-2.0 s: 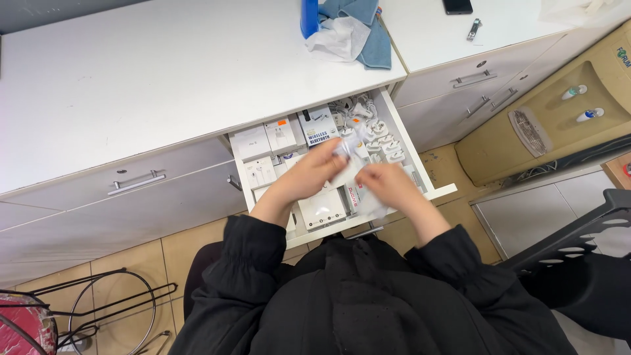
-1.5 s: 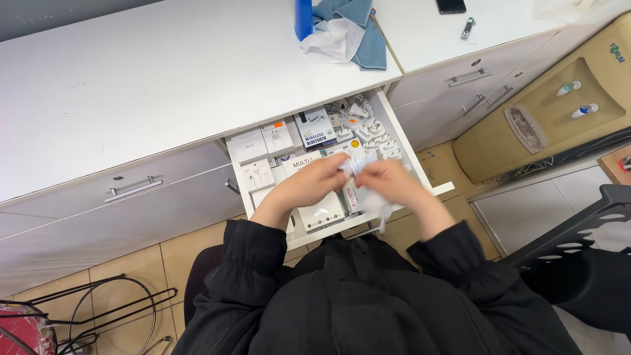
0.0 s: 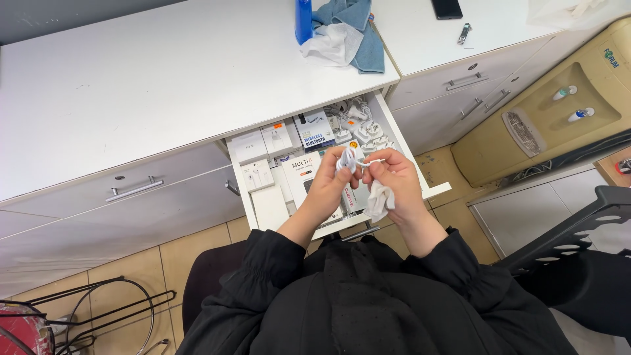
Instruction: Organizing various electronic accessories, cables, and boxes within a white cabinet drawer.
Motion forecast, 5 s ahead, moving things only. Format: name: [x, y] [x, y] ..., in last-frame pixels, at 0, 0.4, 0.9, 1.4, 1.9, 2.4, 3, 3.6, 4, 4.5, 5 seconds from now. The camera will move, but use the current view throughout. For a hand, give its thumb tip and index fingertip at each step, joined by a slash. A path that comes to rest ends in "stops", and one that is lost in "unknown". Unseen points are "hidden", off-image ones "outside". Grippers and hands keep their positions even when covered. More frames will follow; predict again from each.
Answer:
coiled white cable: [349, 161] [347, 168] [364, 169] [376, 211] [356, 191] [371, 182] [368, 142] hidden hidden hidden hidden
white wipe: [380, 199] [361, 210] [365, 208] [378, 196] [373, 212] [405, 209] [383, 170] [384, 164] [395, 160] [391, 142] [424, 142]
left hand: [348, 167]/[354, 156] [338, 156]/[355, 155] [354, 177]/[361, 170] [375, 212]/[367, 210] [363, 197]/[364, 187] [370, 179]/[365, 193] [369, 177]/[354, 163] [386, 168]/[372, 155] [386, 145]/[385, 149] [356, 144]/[358, 151] [365, 152]/[363, 153]
right hand: [375, 162]/[368, 163] [356, 183]/[351, 172] [362, 176]/[362, 177] [376, 161]/[378, 164] [368, 185]/[356, 173] [388, 179]/[393, 184] [369, 138]/[375, 153] [389, 165]/[377, 149] [410, 155]/[409, 150] [437, 126]/[435, 134] [488, 102]/[476, 108]

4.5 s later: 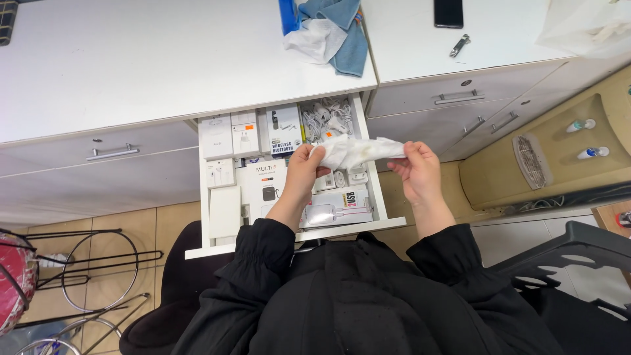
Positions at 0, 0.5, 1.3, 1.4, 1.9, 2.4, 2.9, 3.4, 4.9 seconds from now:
white cabinet drawer: [288, 174] [288, 174] [288, 174] [288, 174] [288, 174] [285, 148] [307, 137] [319, 163] [319, 163]
white wipe: [357, 151] [390, 157] [380, 173] [380, 172] [373, 134] [378, 158] [300, 159] [231, 173] [324, 211]
left hand: [321, 147]/[323, 154] [330, 156]/[328, 156] [346, 165]/[345, 161] [342, 167]/[341, 163] [338, 210]/[341, 199] [313, 159]/[319, 152] [226, 153]/[229, 145] [210, 152]/[214, 145] [291, 182]/[285, 168]
right hand: [407, 143]/[404, 151] [462, 127]/[449, 131] [386, 169]/[388, 166] [381, 172]/[389, 170] [375, 130]/[378, 128] [385, 155]/[383, 144] [306, 170]/[298, 163] [232, 184]/[230, 182] [323, 206]/[324, 205]

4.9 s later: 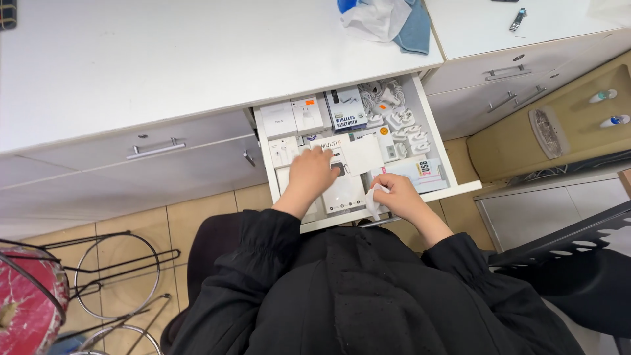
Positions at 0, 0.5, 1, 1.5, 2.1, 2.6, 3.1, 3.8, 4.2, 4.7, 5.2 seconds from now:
white wipe: [375, 199] [407, 177] [414, 199] [390, 148] [359, 122] [418, 139] [375, 193] hidden hidden [360, 140] [377, 144]
Wireless Bluetooth headset box: [346, 107] [346, 107] [346, 107] [346, 107] [344, 107] [376, 138] [348, 152] [344, 160] stops
white charger box with orange sticker: [308, 113] [308, 113] [308, 113] [308, 113] [308, 113] [308, 113] [308, 113] [308, 113] [308, 113] [308, 113] [324, 98]
left hand: [337, 172]/[328, 157] [326, 145]/[317, 115] [326, 144]/[316, 115] [327, 143]/[315, 116] [326, 143]/[312, 114] [298, 135]/[269, 108] [342, 156]/[323, 134] [333, 157]/[317, 137] [329, 160]/[315, 143] [325, 133]/[313, 124] [329, 117]/[307, 90]
right hand: [374, 194]/[373, 193] [414, 170]/[410, 164] [407, 193]/[404, 176] [380, 139]/[376, 138] [357, 113]/[363, 113] [410, 125]/[399, 124] [369, 186]/[372, 175] [360, 196]/[357, 159] [359, 185]/[364, 152] [363, 156]/[360, 132] [376, 144]/[380, 125]

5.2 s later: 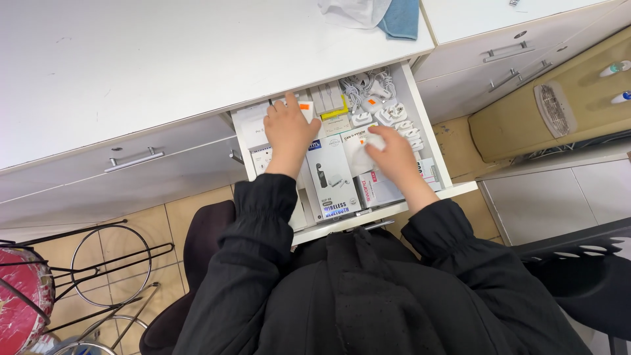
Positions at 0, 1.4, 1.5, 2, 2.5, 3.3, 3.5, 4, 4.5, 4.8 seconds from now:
white wipe: [368, 151] hidden hidden [372, 166] [364, 176] [370, 169] [349, 126] [353, 114] [416, 140] [392, 146]
white Pro 5 earbuds box: [251, 124] [251, 124] [251, 124] [251, 124] [251, 124] [265, 124] [267, 139] [274, 138] [296, 176] [313, 183]
white charger box with orange sticker: [304, 112] [385, 151] [385, 151] [383, 145] [383, 145] [383, 145] [383, 145] [383, 145] [383, 145] hidden
white charger box with orange sticker: [289, 108] [289, 108] [289, 108] [289, 108] [289, 108] [289, 108] [289, 108] [324, 107] [396, 129] [367, 139]
left hand: [314, 124]/[288, 96] [358, 168]/[375, 145] [360, 168]/[376, 144] [296, 123]/[282, 95] [298, 137]/[287, 108] [273, 143]/[255, 117] [272, 161]/[256, 133] [275, 169]/[264, 139] [325, 209]/[289, 160] [338, 212]/[305, 166]
right hand: [367, 151]/[370, 130] [387, 154]/[399, 146] [385, 156]/[397, 148] [365, 171]/[374, 153] [362, 179]/[363, 168] [366, 173]/[366, 162] [340, 129]/[351, 114] [349, 108]/[359, 98] [412, 134]/[407, 128] [388, 137]/[383, 130]

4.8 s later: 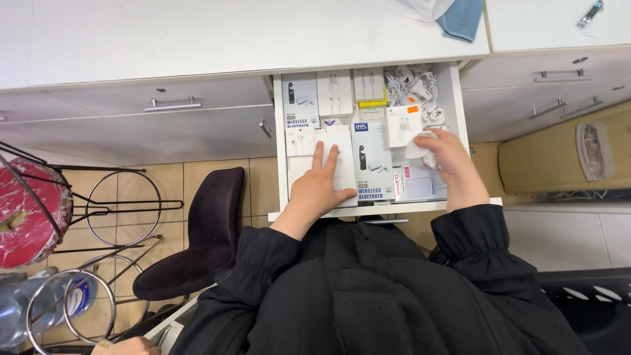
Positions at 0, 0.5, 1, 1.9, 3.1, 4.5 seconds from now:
white wipe: [421, 148] [403, 150] [400, 160] [406, 148] [425, 153] [445, 174]
white Pro 5 earbuds box: [336, 163] [333, 162] [333, 165] [326, 102] stops
white charger box with orange sticker: [404, 125] [385, 130] [388, 139] [393, 124] [418, 125] [400, 82]
left hand: [354, 197]/[332, 146] [356, 200]/[341, 149] [345, 181]/[322, 143] [296, 190]/[302, 161] [304, 147]/[299, 115] [394, 173]/[393, 141]
right hand: [419, 138]/[415, 131] [400, 143]/[396, 138] [396, 155]/[394, 148] [405, 139]/[401, 132] [426, 143]/[421, 136] [434, 169]/[432, 166]

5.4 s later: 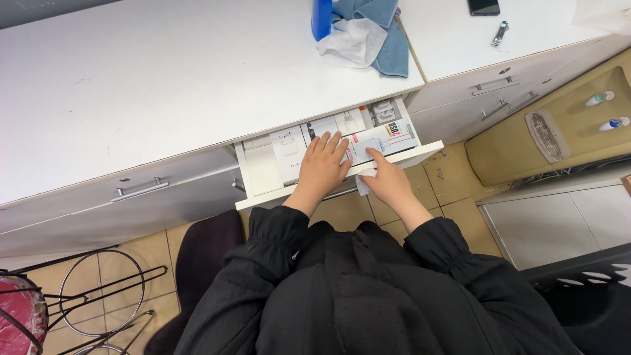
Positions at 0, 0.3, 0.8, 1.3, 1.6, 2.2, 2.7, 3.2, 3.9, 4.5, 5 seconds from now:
white cabinet drawer: [330, 153] [329, 152] [329, 149] [328, 150] [329, 150] [327, 152] [330, 150] [333, 158] [342, 176] stops
white wipe: [365, 181] [364, 178] [363, 174] [363, 174] [362, 174] [385, 172] [385, 167] [393, 172] [361, 202] [361, 201] [398, 168]
Wireless Bluetooth headset box: [326, 135] [326, 135] [326, 135] [326, 135] [326, 135] [326, 135] [326, 135] [326, 135] [345, 198] [342, 181] [377, 144]
white Pro 5 earbuds box: [289, 154] [289, 154] [289, 154] [289, 154] [289, 154] [289, 154] [289, 154] [289, 154] [312, 208] [308, 197] [321, 159]
left hand: [349, 161]/[345, 140] [354, 169]/[339, 139] [355, 166]/[340, 137] [355, 167]/[339, 137] [352, 164]/[334, 135] [346, 163]/[327, 139] [345, 159]/[327, 137] [332, 172]/[310, 150] [331, 209]/[291, 180] [301, 186]/[288, 179] [318, 157]/[308, 141]
right hand: [361, 177]/[368, 149] [361, 175]/[365, 154] [361, 173]/[364, 154] [360, 173]/[365, 154] [362, 173]/[364, 154] [381, 167]/[404, 132] [384, 164]/[402, 128] [390, 169]/[397, 143] [353, 208]/[367, 204] [361, 196]/[361, 175] [397, 163]/[394, 143]

